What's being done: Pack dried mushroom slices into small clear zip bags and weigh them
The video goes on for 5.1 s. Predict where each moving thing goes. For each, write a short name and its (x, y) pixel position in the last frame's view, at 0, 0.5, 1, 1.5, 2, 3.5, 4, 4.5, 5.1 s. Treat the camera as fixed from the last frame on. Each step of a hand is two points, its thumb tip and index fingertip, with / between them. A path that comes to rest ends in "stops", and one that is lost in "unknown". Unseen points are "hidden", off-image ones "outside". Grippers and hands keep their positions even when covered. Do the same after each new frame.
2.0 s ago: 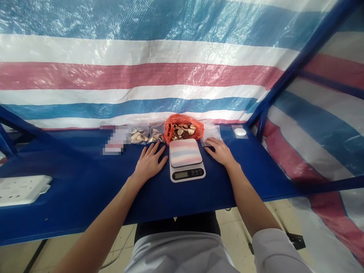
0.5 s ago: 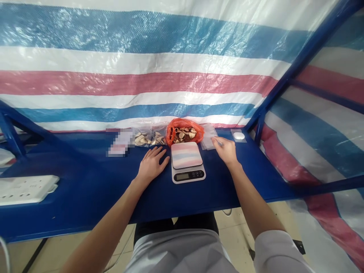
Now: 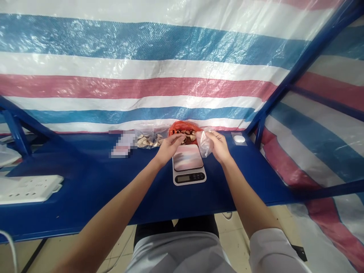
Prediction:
small clear zip bag: (205, 143) (192, 146) (182, 145) (171, 146) (180, 146) (173, 149) (176, 151) (176, 152) (183, 150)
left hand: (186, 137)/(187, 137) (188, 139)/(188, 136) (173, 133)/(174, 129) (171, 130)/(170, 126) (174, 133)/(176, 137) (181, 133)/(178, 142) (181, 136)/(180, 141) (176, 142)/(171, 146) (191, 156)/(179, 126)
right hand: (205, 132)/(203, 135) (198, 128)/(197, 130) (195, 133)/(191, 135) (175, 137)/(174, 136) (179, 136)/(178, 136) (182, 139)/(179, 141) (182, 140)/(181, 139) (186, 140)/(185, 141) (183, 139)/(182, 139)

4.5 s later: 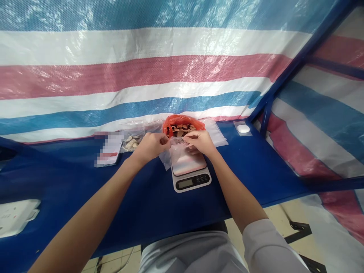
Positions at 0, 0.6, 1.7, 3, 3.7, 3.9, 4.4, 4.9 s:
small clear zip bag: (173, 154) (181, 151) (175, 148) (175, 141) stops
left hand: (172, 143)/(167, 148) (192, 157)/(174, 123) (181, 148)/(174, 128) (179, 143)/(173, 124) (177, 143)/(173, 124) (176, 143)/(173, 125) (180, 143)/(175, 125) (180, 144)/(175, 125)
right hand: (183, 139)/(182, 139) (180, 138)/(179, 138) (174, 137)/(172, 138) (178, 134)/(177, 136) (183, 132)/(182, 138) (185, 132)/(183, 136) unknown

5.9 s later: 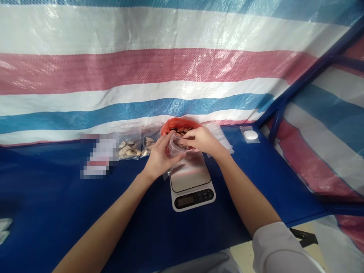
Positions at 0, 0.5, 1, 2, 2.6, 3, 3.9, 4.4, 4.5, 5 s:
small clear zip bag: (175, 152) (176, 151) (177, 150) (162, 150) (159, 149) (159, 149) (162, 149) (166, 150) (167, 151) (170, 157)
handful of dried mushroom slices: hidden hidden hidden hidden hidden hidden (182, 138) (187, 132) (186, 132) (179, 141)
left hand: (184, 154)/(176, 132) (188, 155)/(175, 130) (187, 157)/(175, 131) (172, 144)/(164, 128) (169, 142)/(162, 128) (171, 142)/(163, 128) (173, 144)/(167, 129) (178, 147)/(170, 130) (180, 148)/(173, 131) (185, 150)/(180, 134)
right hand: (181, 141)/(182, 145) (181, 143)/(183, 148) (180, 141)/(184, 147) (183, 137)/(181, 136) (172, 148)/(171, 138) (177, 143)/(175, 136) (185, 137)/(181, 136) (189, 131)/(188, 130) (190, 131)/(189, 129) (184, 139)/(181, 140)

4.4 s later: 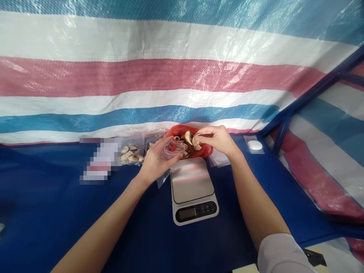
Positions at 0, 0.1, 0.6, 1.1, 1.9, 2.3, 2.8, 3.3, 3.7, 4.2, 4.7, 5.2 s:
small clear zip bag: (170, 158) (171, 158) (174, 165) (175, 166) (175, 166) (175, 166) (175, 169) (173, 170) (173, 171) (179, 169) (183, 174) (186, 171)
handful of dried mushroom slices: (192, 140) (192, 140) (184, 150) (187, 152) (185, 152) (185, 150) (183, 155) (182, 157) (180, 158) (187, 154) (188, 153) (188, 150)
left hand: (182, 155)/(175, 137) (184, 156)/(178, 138) (189, 159)/(186, 141) (190, 162)/(186, 140) (189, 162)/(185, 139) (188, 159)/(182, 137) (188, 159)/(183, 138) (185, 159)/(183, 139) (186, 160)/(183, 140) (179, 155)/(180, 146) (184, 154)/(183, 156) (184, 151)/(181, 152)
right hand: (195, 139)/(194, 138) (196, 139)/(194, 138) (190, 148)/(186, 148) (193, 150)/(189, 153) (187, 150)/(186, 155) (189, 144)/(185, 144) (190, 154)/(188, 158) (186, 156)/(185, 158) (187, 156)/(187, 160) (187, 147)/(186, 150) (188, 147)/(185, 148) (194, 140)/(191, 139)

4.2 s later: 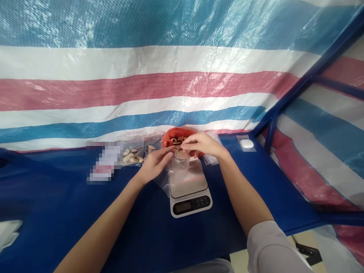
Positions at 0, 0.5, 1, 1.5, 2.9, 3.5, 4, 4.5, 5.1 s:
small clear zip bag: (175, 168) (179, 172) (181, 169) (173, 167) (172, 161) (173, 157) (175, 158) (173, 158) (171, 159)
handful of dried mushroom slices: (181, 153) (182, 153) (183, 150) (181, 153) (183, 148) (181, 144) (177, 150) (173, 152) (172, 152)
left hand: (175, 155)/(176, 147) (179, 154)/(179, 156) (178, 151)/(177, 152) (177, 148)/(176, 150) (188, 160)/(176, 134) (185, 161)/(173, 134) (185, 159)/(174, 134) (182, 157)/(172, 134) (183, 155)/(170, 131)
right hand: (181, 147)/(180, 151) (181, 147)/(179, 148) (187, 141)/(185, 141) (182, 149)/(179, 147) (183, 145)/(182, 146) (184, 140)/(183, 140) (180, 149)/(179, 152) (177, 147)/(176, 148) (181, 151)/(178, 150)

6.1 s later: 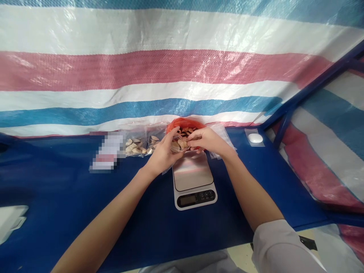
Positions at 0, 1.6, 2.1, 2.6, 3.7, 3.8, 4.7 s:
small clear zip bag: (176, 152) (172, 155) (171, 156) (170, 154) (173, 150) (173, 150) (164, 150)
handful of dried mushroom slices: (179, 145) (176, 147) hidden hidden (177, 145) (177, 145) (161, 159)
left hand: (184, 151)/(180, 127) (183, 154)/(179, 124) (184, 155)/(175, 123) (184, 152)/(169, 118) (183, 151)/(181, 136) (183, 151)/(180, 135) (173, 148)/(171, 134)
right hand: (187, 146)/(186, 145) (187, 142)/(192, 150) unknown

